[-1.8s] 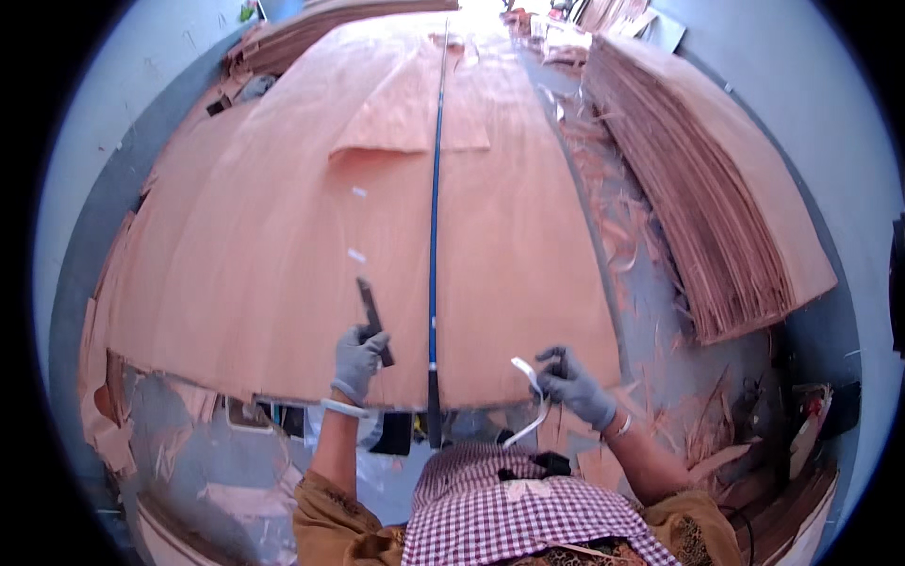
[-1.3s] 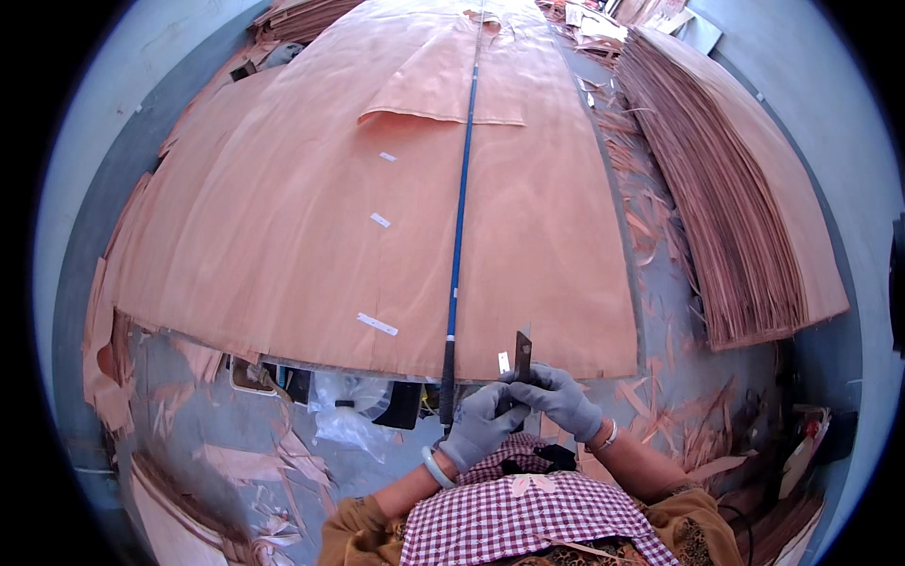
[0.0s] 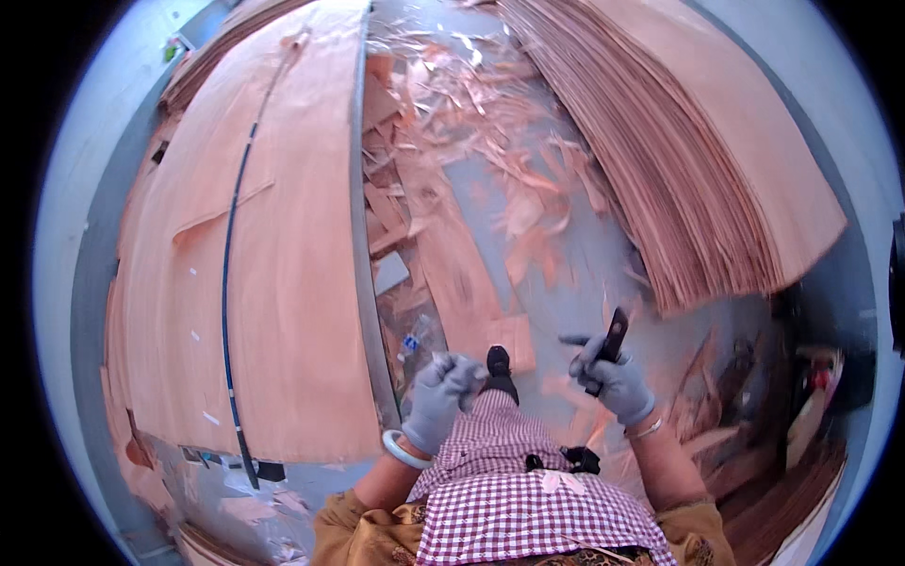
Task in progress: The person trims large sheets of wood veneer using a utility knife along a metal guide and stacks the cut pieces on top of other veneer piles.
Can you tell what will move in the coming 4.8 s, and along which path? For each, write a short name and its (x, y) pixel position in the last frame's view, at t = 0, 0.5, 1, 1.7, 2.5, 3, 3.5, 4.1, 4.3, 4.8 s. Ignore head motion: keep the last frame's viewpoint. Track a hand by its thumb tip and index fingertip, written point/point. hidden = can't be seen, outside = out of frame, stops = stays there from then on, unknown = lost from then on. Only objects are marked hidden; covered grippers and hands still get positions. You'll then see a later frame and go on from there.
black utility knife: (609, 348) (552, 194) (494, 82) (418, 22) (356, 31) (359, 43) (356, 41) (353, 39) (353, 39) (362, 42)
short white tape strip: hidden (527, 210) (485, 94) (409, 30) (355, 41) (363, 43) stops
left hand: (470, 364)/(475, 371) (520, 213)/(520, 212) (475, 90)/(475, 95) (378, 36)/(376, 39) (362, 50)/(355, 47) (369, 51)/(357, 44) (363, 48)/(354, 45) (364, 46)/(356, 42) (361, 45)/(354, 42) (370, 42)/(360, 41)
right hand: (591, 367)/(582, 361) (537, 215)/(524, 205) (495, 94)/(484, 95) (419, 27)/(417, 29) (360, 30)/(357, 34) (365, 39)/(364, 42) stops

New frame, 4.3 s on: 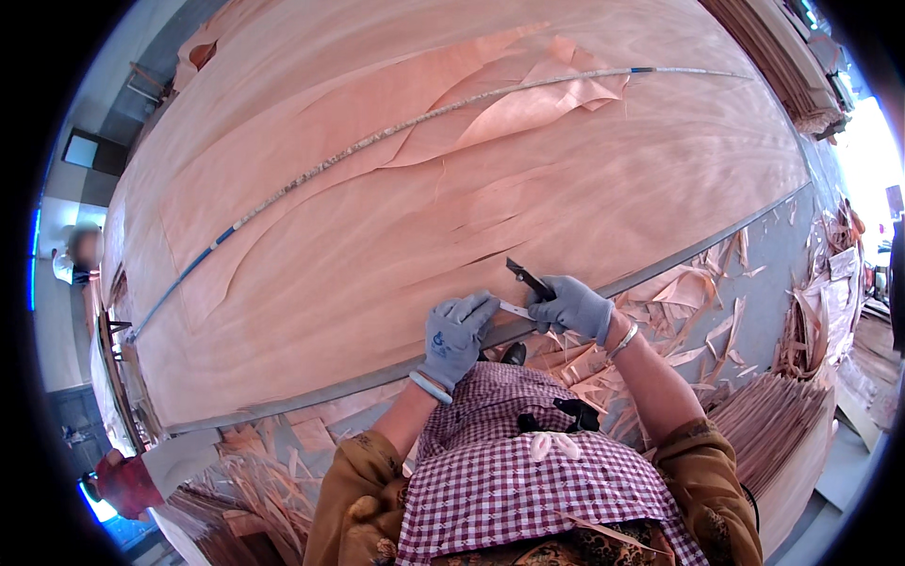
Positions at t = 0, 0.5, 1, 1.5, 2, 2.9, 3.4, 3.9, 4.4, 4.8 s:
black utility knife: (532, 282) (530, 303) (563, 276) (530, 230) (502, 237) (532, 230) (513, 239) (504, 245) (516, 295) (532, 173)
short white tape strip: (518, 311) (526, 316) (548, 291) (515, 242) (478, 232) (512, 238) (501, 251) (498, 259) (497, 283) (508, 182)
left hand: (487, 325)/(497, 305) (507, 339)/(515, 308) (477, 296)/(479, 265) (469, 270)/(467, 261) (463, 265)/(464, 259) (473, 270)/(474, 266) (472, 278)/(474, 268) (480, 293)/(486, 263) (495, 291)/(501, 261) (482, 244)/(482, 207)
right hand: (532, 312)/(534, 310) (532, 319)/(546, 307) (552, 295)/(554, 297) (522, 249)/(520, 247) (522, 249)/(513, 228) (528, 246)/(526, 238) (511, 255)/(507, 254) (503, 263)/(508, 257) (509, 305)/(517, 306) (524, 191)/(522, 188)

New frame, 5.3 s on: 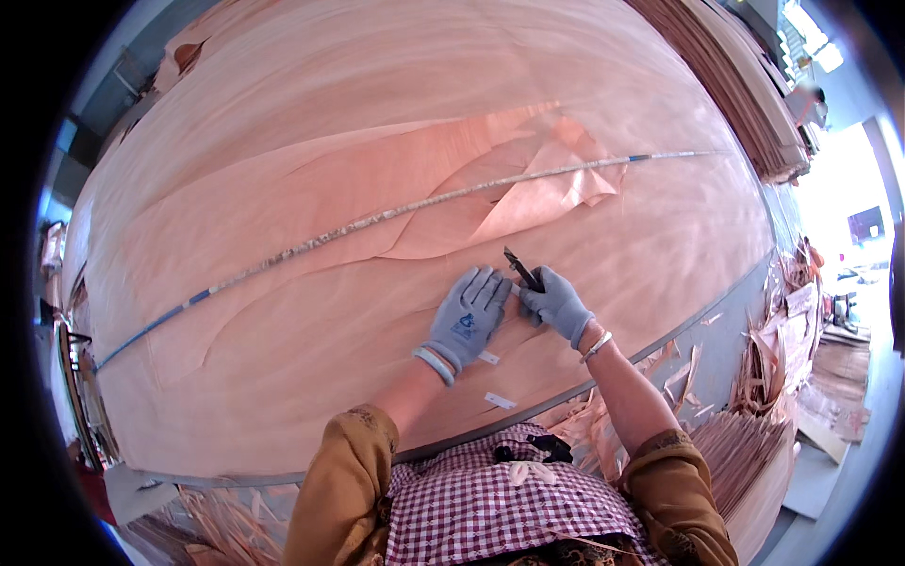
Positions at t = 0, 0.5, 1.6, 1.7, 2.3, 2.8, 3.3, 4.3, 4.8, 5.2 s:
black utility knife: (525, 273) (521, 292) (550, 313) (568, 323) (689, 426) (742, 388) (738, 393) (761, 200) (731, 118) (664, 72)
left hand: (500, 313)/(504, 283) (505, 311)/(509, 286) (452, 342)/(456, 314) (451, 346)/(455, 318) (629, 445)/(634, 440) (740, 337)/(747, 330) (761, 238)/(763, 234) (753, 228)/(748, 208) (756, 205)/(750, 199) (746, 190)/(739, 187)
right hand: (521, 292)/(526, 291) (520, 311)/(524, 315) (531, 322)/(528, 324) (552, 335)/(546, 338) (675, 443)/(668, 444) (740, 391)/(730, 384) (734, 389)/(727, 394) (764, 205)/(759, 210) (730, 122)/(729, 129) (665, 78)/(660, 77)

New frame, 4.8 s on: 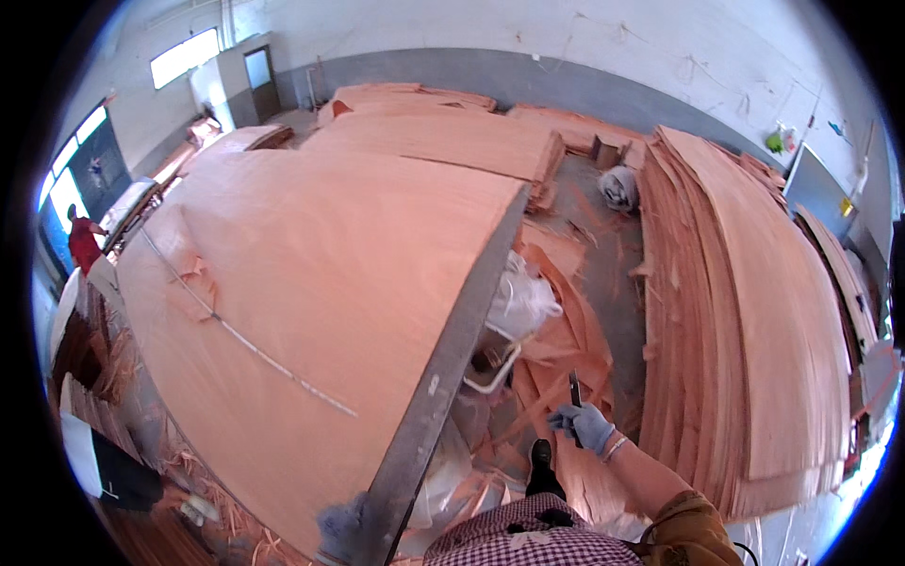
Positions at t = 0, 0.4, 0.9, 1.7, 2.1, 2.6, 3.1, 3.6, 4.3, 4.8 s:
black utility knife: (575, 400) (523, 298) (530, 294) (633, 224) (655, 244) (523, 339) (538, 337) (512, 350) (495, 456) outside
long white tape strip: hidden hidden hidden (600, 233) (581, 278) (538, 347) (501, 395) (466, 431) outside outside
small wooden brush: hidden (496, 368) (496, 368) (496, 368) (499, 363) (503, 358) (512, 347) (495, 354) (490, 369) hidden
left hand: (378, 520)/(371, 503) (465, 515)/(461, 504) (501, 390)/(503, 376) (565, 295)/(558, 292) (531, 327)/(526, 329) (529, 362)/(527, 360) (476, 391)/(466, 394) (459, 466)/(458, 471) (510, 547)/(509, 545) outside
right hand: (560, 406)/(553, 416) (511, 306)/(504, 305) (518, 299)/(511, 299) (621, 219)/(611, 217) (652, 238)/(645, 236) (526, 339)/(522, 337) (535, 345)/(530, 347) (520, 348)/(514, 345) (506, 456)/(494, 463) outside

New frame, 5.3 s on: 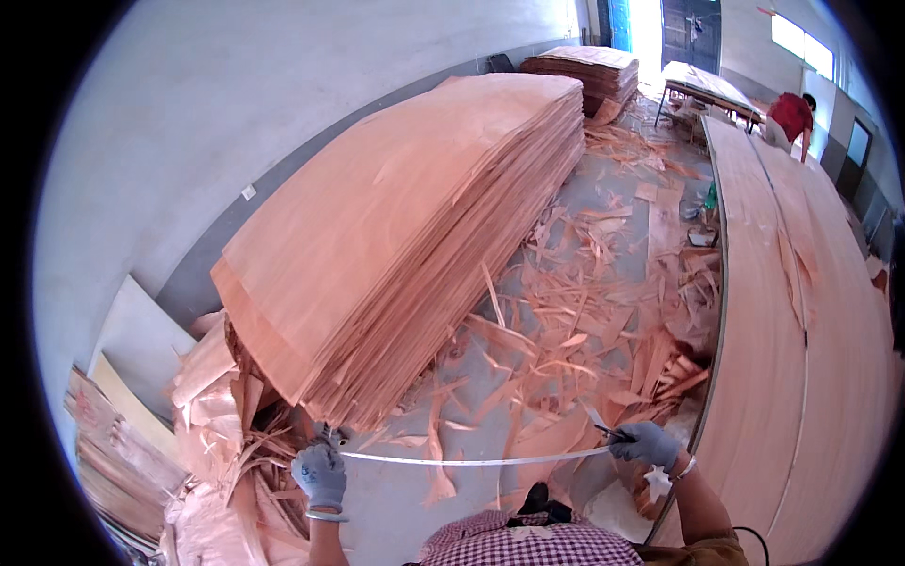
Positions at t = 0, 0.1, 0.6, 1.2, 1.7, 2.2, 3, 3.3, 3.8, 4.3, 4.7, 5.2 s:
black utility knife: (617, 434) (628, 408) (582, 278) (602, 214) (665, 206) (750, 224) (748, 233) (744, 217) (738, 208) (729, 207) (717, 205) (708, 221)
long white tape strip: (474, 461) (484, 434) (548, 299) (589, 210) (650, 190) (734, 221) (738, 227) (737, 213) (737, 208) (730, 207) (719, 207) (716, 228)
long blue and silver pole: (786, 233) (786, 233) (786, 233) (786, 233) (786, 233) (786, 233) (786, 233) (786, 233) (778, 225) (801, 243) (825, 256) (805, 237)
left hand: (336, 453)/(333, 459) (344, 430)/(341, 435) (524, 315)/(521, 317) (583, 203)/(586, 211) (641, 177)/(643, 184) (684, 167)/(685, 173) (737, 224)/(749, 231) (739, 222)/(750, 229) (772, 195)/(775, 198) (793, 212)/(800, 211) (816, 220)/(819, 220) (790, 196)/(794, 198)
right hand: (613, 453)/(611, 446) (628, 415)/(628, 411) (574, 288)/(566, 275) (601, 217)/(601, 216) (665, 205)/(665, 206) (745, 220)/(744, 223) (741, 228)/(740, 229) (739, 212)/(737, 215) (735, 204)/(733, 207) (726, 200)/(723, 203) (716, 200)/(715, 204) (714, 223)/(714, 229)

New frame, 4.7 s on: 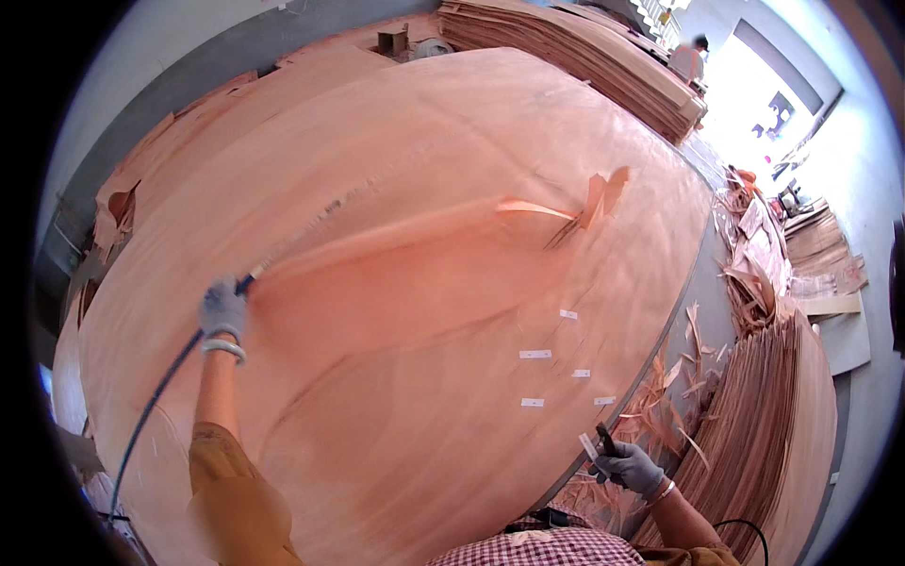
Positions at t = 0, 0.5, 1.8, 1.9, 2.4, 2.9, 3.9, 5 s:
black utility knife: (608, 444) (661, 400) (644, 363) (651, 373) (679, 405) (705, 332) (694, 299) (702, 224)
long white tape strip: (590, 450) (648, 389) (626, 359) (633, 368) (664, 404) (695, 349) (676, 293) (690, 224)
long blue and silver pole: (290, 243) (337, 292) (508, 416) (513, 428) (550, 454) (563, 371) (428, 156) (428, 156)
torn veneer piece: (396, 290) (396, 290) (396, 290) (396, 290) (396, 290) (396, 290) (485, 323) (560, 378)
large veneer sheet: (375, 248) (375, 248) (421, 244) (432, 256) (453, 271) (490, 241) stops
left hand: (240, 292)/(233, 285) (281, 385)/(271, 371) (477, 545)/(468, 532) (477, 552)/(469, 540) outside/(496, 565) (548, 451)/(538, 454) (404, 302)/(387, 261) (554, 481)/(533, 457)
right hand: (601, 459)/(595, 458) (650, 396)/(640, 396) (636, 367)/(630, 369) (641, 376)/(634, 378) (672, 408)/(666, 409) (701, 344)/(690, 346) (689, 301)/(685, 305) (697, 229)/(692, 229)

